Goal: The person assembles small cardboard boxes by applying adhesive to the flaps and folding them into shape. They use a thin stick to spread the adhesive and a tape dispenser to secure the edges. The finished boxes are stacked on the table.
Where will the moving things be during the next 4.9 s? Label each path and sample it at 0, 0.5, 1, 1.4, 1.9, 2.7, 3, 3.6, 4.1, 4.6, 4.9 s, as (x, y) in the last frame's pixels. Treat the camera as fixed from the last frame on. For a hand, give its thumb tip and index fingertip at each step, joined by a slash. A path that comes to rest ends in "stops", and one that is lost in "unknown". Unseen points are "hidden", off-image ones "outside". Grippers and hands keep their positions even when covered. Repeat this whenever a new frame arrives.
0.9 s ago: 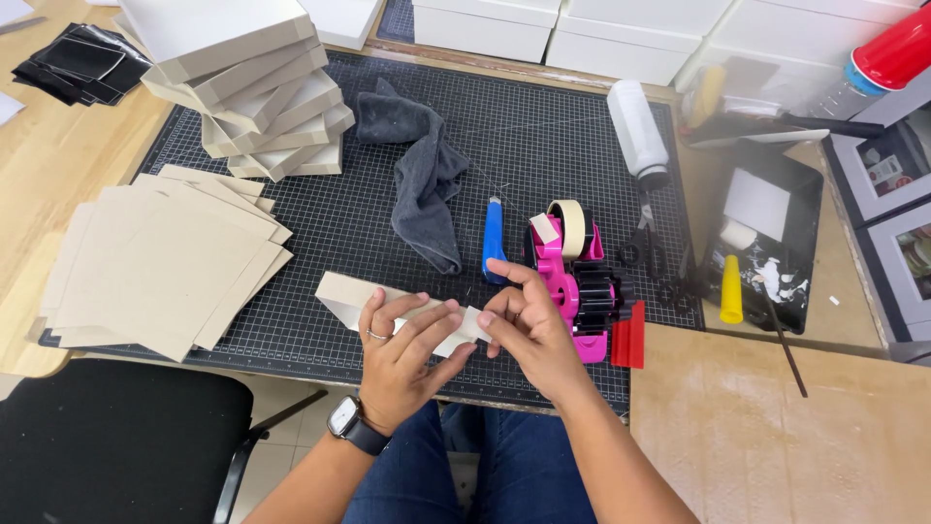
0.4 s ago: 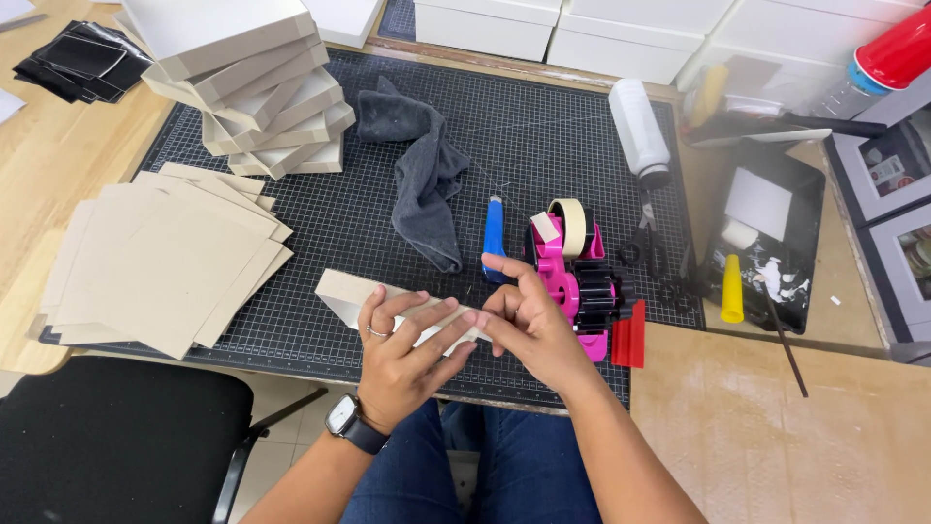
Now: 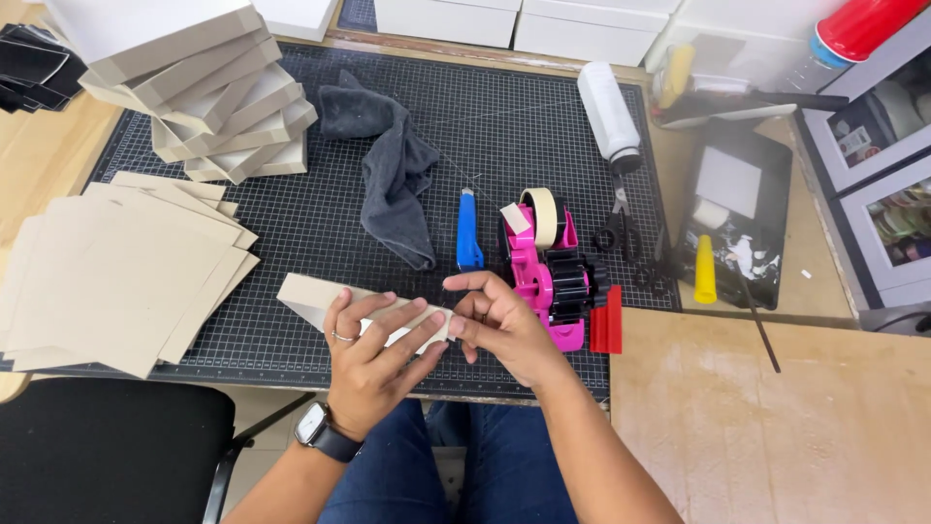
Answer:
shallow cardboard box: (364, 310) (364, 313) (368, 309) (363, 311) (362, 316) (362, 312) (371, 308) (318, 300) stops
left hand: (441, 339)/(438, 321) (442, 339)/(440, 321) (446, 339)/(445, 318) (444, 339)/(436, 320) (442, 342)/(434, 324) (443, 345)/(436, 319) (397, 313)/(414, 269) (289, 255)/(276, 241) (375, 263)/(369, 226) (497, 301)/(501, 280) (482, 300)/(489, 281)
right hand: (451, 324)/(444, 289) (451, 325)/(448, 320) (449, 326)/(449, 312) (564, 323)/(551, 315) (596, 250)/(588, 262) (614, 260)/(591, 254) (605, 262)/(582, 258) (598, 252)/(578, 270) (579, 238)/(580, 276) (592, 251)/(575, 261) (595, 274)/(583, 276)

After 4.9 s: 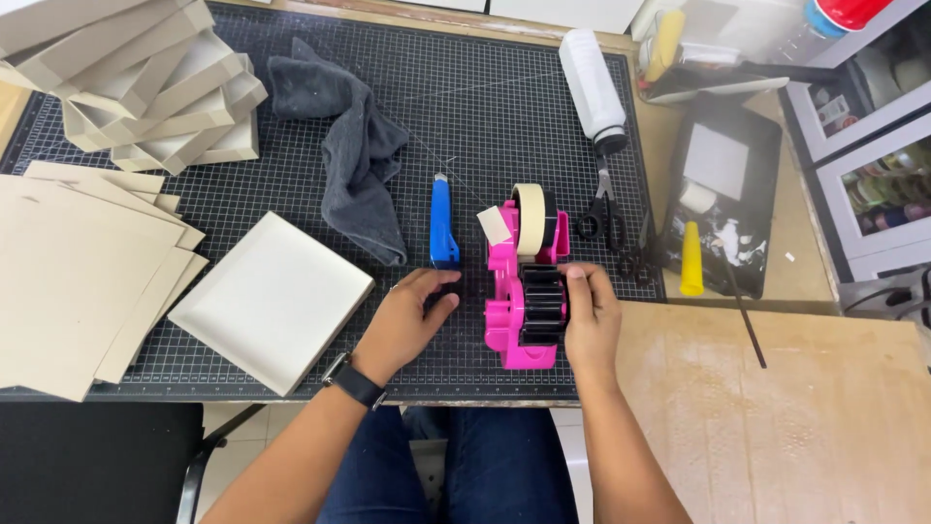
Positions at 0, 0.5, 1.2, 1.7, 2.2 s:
pink tape dispenser: (527, 278) (525, 283) (520, 287) (504, 279) (503, 277)
left hand: (454, 299)/(461, 277) (470, 313)/(479, 294) (475, 324)/(487, 297) (444, 294)/(458, 278) (444, 334)/(438, 297)
right hand: (575, 270)/(562, 270) (572, 275)/(557, 275) (563, 272)/(551, 278) (587, 251)/(568, 246) (572, 205)/(604, 181)

